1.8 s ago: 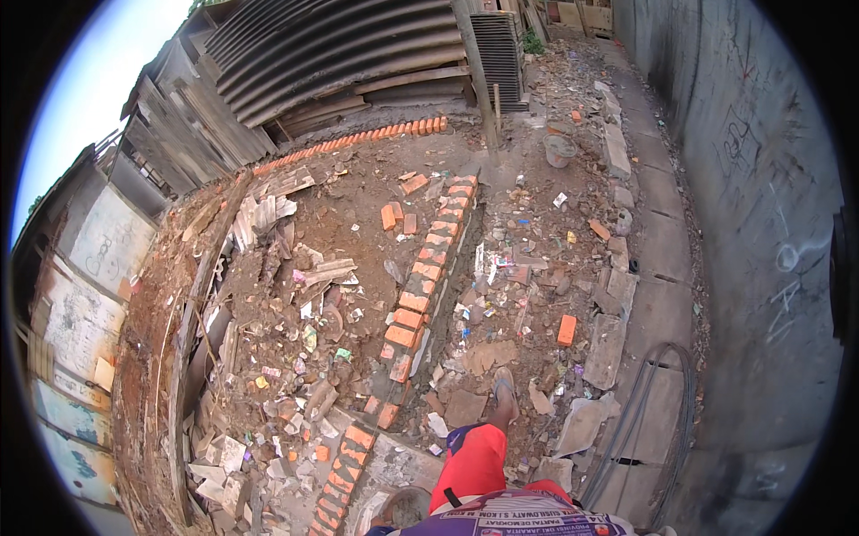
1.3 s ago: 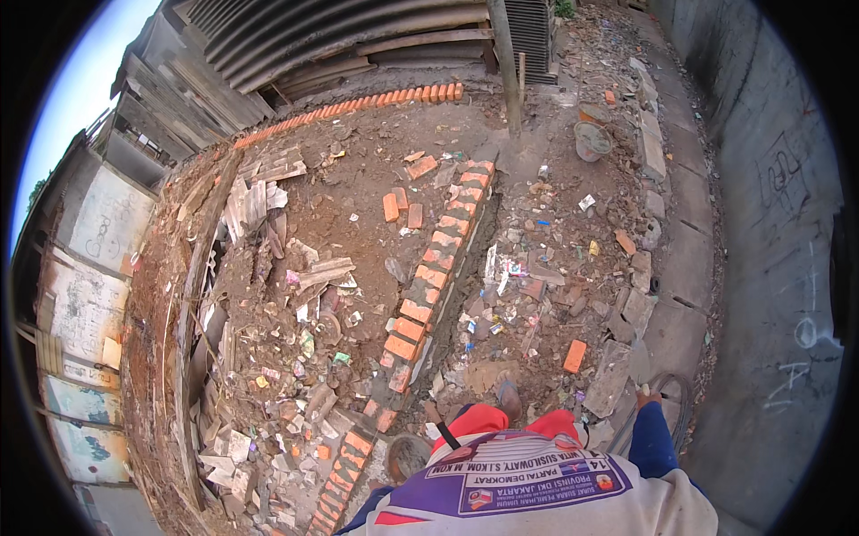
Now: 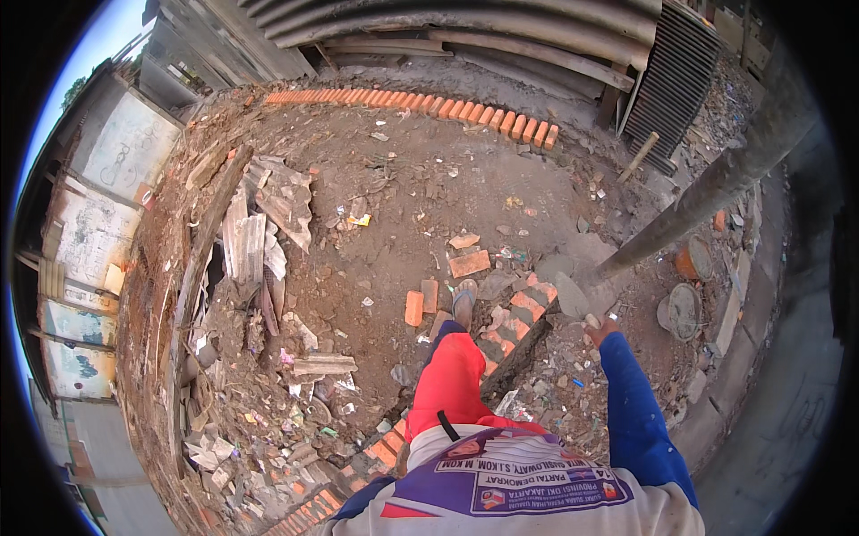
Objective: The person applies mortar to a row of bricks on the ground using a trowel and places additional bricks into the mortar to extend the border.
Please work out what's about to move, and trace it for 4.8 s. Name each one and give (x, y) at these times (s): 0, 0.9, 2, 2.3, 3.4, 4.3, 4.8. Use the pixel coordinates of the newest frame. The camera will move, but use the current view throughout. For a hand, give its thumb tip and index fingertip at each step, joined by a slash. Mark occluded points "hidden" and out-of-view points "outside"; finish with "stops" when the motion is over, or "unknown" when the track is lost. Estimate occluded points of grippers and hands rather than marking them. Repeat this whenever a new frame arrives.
round mortar bucket: hidden (381, 146) (458, 121) stops
metal trowel: (574, 300) (582, 211) (486, 118) (473, 126) stops
left hand: (371, 447)/(381, 452) (353, 146)/(359, 155) (442, 122)/(445, 123) (435, 123)/(438, 127) (425, 110)/(417, 108) (413, 115)/(413, 116) (420, 118)/(414, 118)
right hand: (583, 331)/(593, 324) (581, 229)/(589, 238) (500, 121)/(502, 118) (488, 126)/(490, 124) stops

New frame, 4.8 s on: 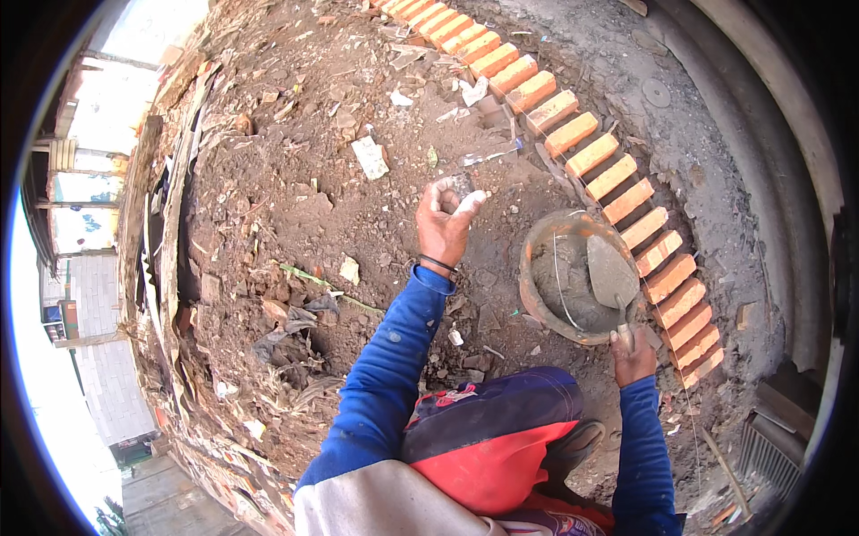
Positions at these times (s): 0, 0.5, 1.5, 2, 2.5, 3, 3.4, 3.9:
round mortar bucket: (580, 276) (580, 276) (579, 275) (580, 281) (605, 315) (585, 287) (586, 289) (613, 314)
metal trowel: (613, 277) (615, 277) (609, 281) (585, 278) (581, 338) (686, 365) (697, 372) (702, 377)
small dark bottle: (460, 188) (441, 196) (459, 199) stops
left hand: (478, 197)/(457, 186) (458, 199)/(439, 198) (549, 269)/(520, 229) (533, 248)/(541, 247) (557, 289)/(557, 295) (529, 238)/(527, 237) (530, 243)/(526, 240) (567, 260)/(561, 270)
right hand: (617, 337)/(629, 327) (617, 337)/(630, 325) (621, 334)/(633, 323) (607, 319)/(618, 311) (594, 370)/(598, 376) (664, 399)/(653, 402) (663, 377)/(669, 386) (668, 388)/(678, 393)

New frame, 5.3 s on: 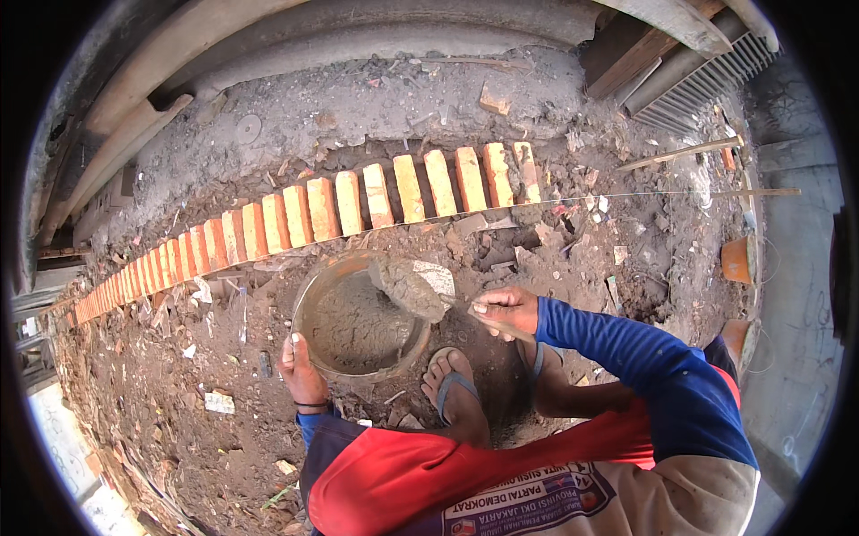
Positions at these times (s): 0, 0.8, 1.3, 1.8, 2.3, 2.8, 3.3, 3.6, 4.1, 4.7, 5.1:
round mortar bucket: (360, 316) (363, 316) (363, 316) (362, 318) (372, 325) (374, 326) (376, 323) stops
metal trowel: (425, 292) (499, 179) (522, 183) (404, 265) (393, 304) (390, 348) (393, 345) (395, 314) (396, 347) (466, 188) (474, 176)
left hand: (297, 337)/(308, 335) (296, 337)/(305, 353) (298, 338)/(309, 343) (304, 333)/(313, 333) (329, 339)/(331, 328) (332, 340)/(334, 330) (333, 340)/(330, 325) (333, 339)/(333, 327) (322, 339)/(325, 329) (311, 337)/(320, 332) (312, 337)/(322, 337)
right hand: (478, 309)/(471, 319) (485, 232)/(497, 223) (507, 222)/(519, 215) (478, 281)/(465, 258) (465, 323)/(449, 309) (446, 353)/(433, 335) (444, 348)/(434, 337) (460, 333)/(448, 317) (456, 344)/(448, 345) (469, 237)/(480, 221) (462, 243)/(481, 220)

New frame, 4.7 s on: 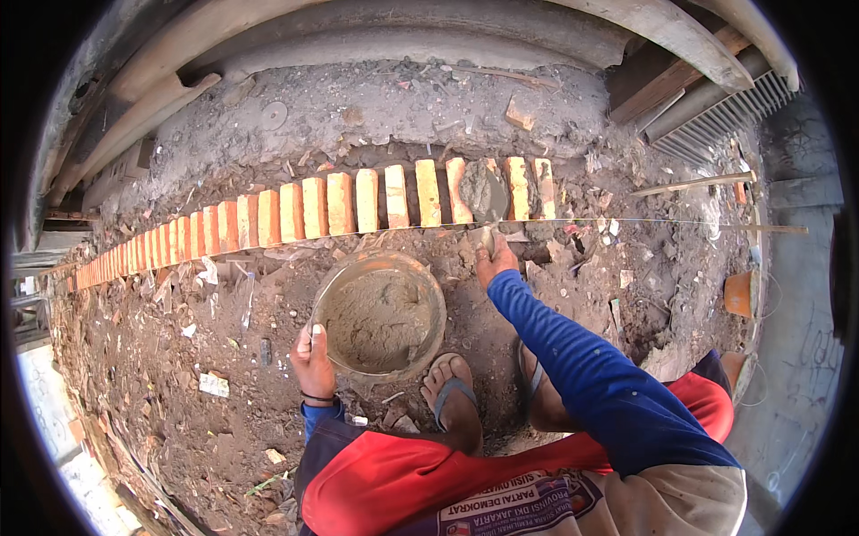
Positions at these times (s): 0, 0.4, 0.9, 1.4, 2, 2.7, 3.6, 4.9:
metal trowel: (485, 198) (494, 188) (485, 201) (483, 200) (479, 205) (380, 324) (409, 303) (446, 198)
left hand: (318, 329)/(327, 325) (319, 329)/(329, 330) (318, 329)/(328, 329) (318, 328)/(328, 326) (321, 326)/(329, 322) (339, 336)/(336, 320) (347, 339)/(346, 324) (332, 333)/(335, 323)
right hand: (483, 247)/(494, 232) (476, 251)/(496, 231) (470, 248)/(493, 230) (467, 252)/(484, 235) (468, 258)/(484, 237) (442, 331)/(419, 319) (459, 317)/(459, 305) (445, 260)/(461, 237)

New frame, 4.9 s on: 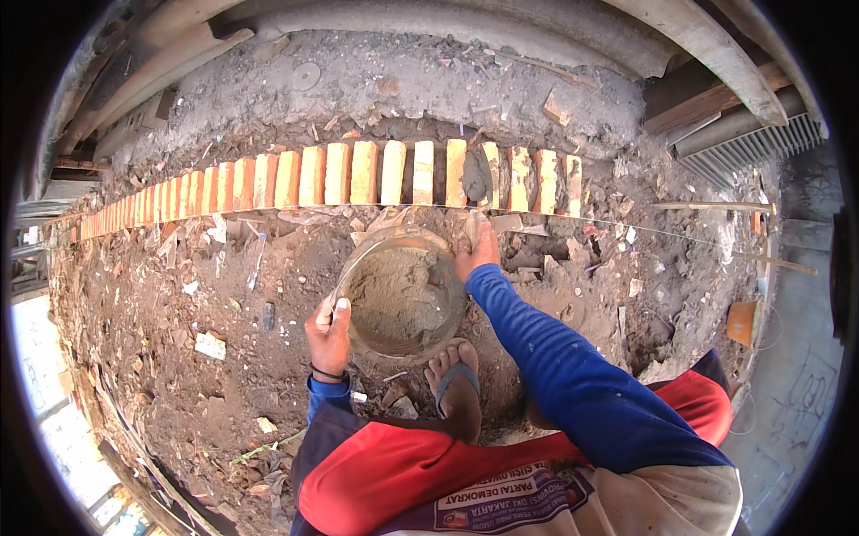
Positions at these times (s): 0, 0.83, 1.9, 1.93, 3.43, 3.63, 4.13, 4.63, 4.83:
round mortar bucket: (400, 293) (395, 293) (371, 300) (370, 299) stops
metal trowel: (475, 181) (488, 188) (402, 298) (402, 303) (431, 229) (445, 180) (435, 169) (434, 174) (452, 184)
left hand: (344, 303)/(348, 293) (336, 302)/(339, 288) (327, 293)/(328, 282) (324, 292)/(326, 282) (300, 291)/(310, 286) (302, 293)/(311, 289) (305, 295)/(313, 294) stops
right hand: (466, 243)/(485, 221) (466, 248)/(487, 229) (436, 318)/(435, 295) (436, 324)/(435, 302) (469, 285)/(469, 269) (447, 239)/(457, 221) (420, 216)/(438, 198) (423, 227)/(442, 206) (434, 238)/(455, 219)

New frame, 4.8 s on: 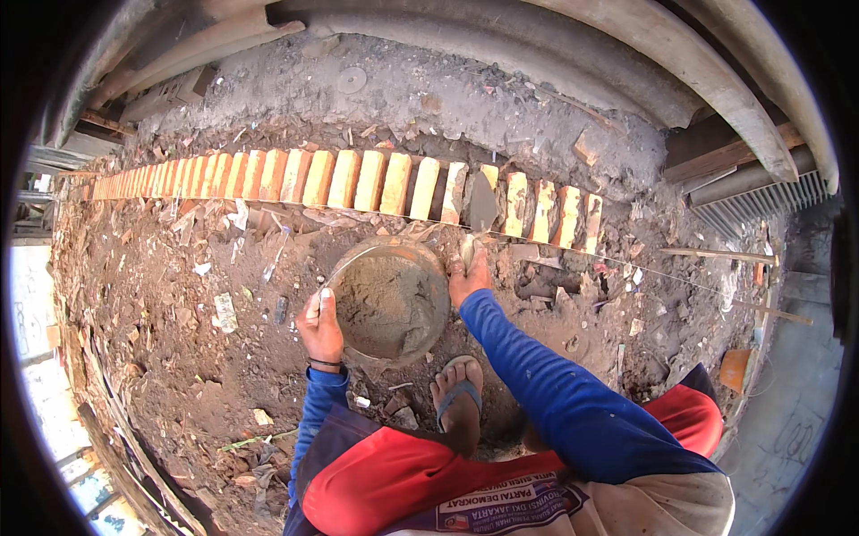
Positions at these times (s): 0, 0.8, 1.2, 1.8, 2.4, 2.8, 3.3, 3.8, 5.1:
round mortar bucket: (388, 301) (390, 306) (391, 306) (357, 300) (358, 299) (357, 298) (370, 299) (386, 300) (386, 315)
metal trowel: (481, 208) (394, 317) (391, 321) (432, 242) (448, 201) (447, 200) (419, 249) (408, 297) (404, 321)
left hand: (326, 292)/(334, 298) (340, 291)/(345, 287) (339, 292)/(345, 289) (292, 313)/(302, 311) (290, 316)/(300, 327) (288, 314)/(300, 323) (307, 311)/(318, 318) (330, 299)/(335, 295) (338, 314)/(340, 304)
right hand: (457, 257)/(478, 242) (451, 343)/(438, 323) (436, 347)/(434, 333) (461, 309)/(459, 294) (430, 247)/(453, 231) (430, 247)/(447, 231) (488, 286)/(484, 259) (477, 325)/(467, 305) (456, 329)/(451, 311)

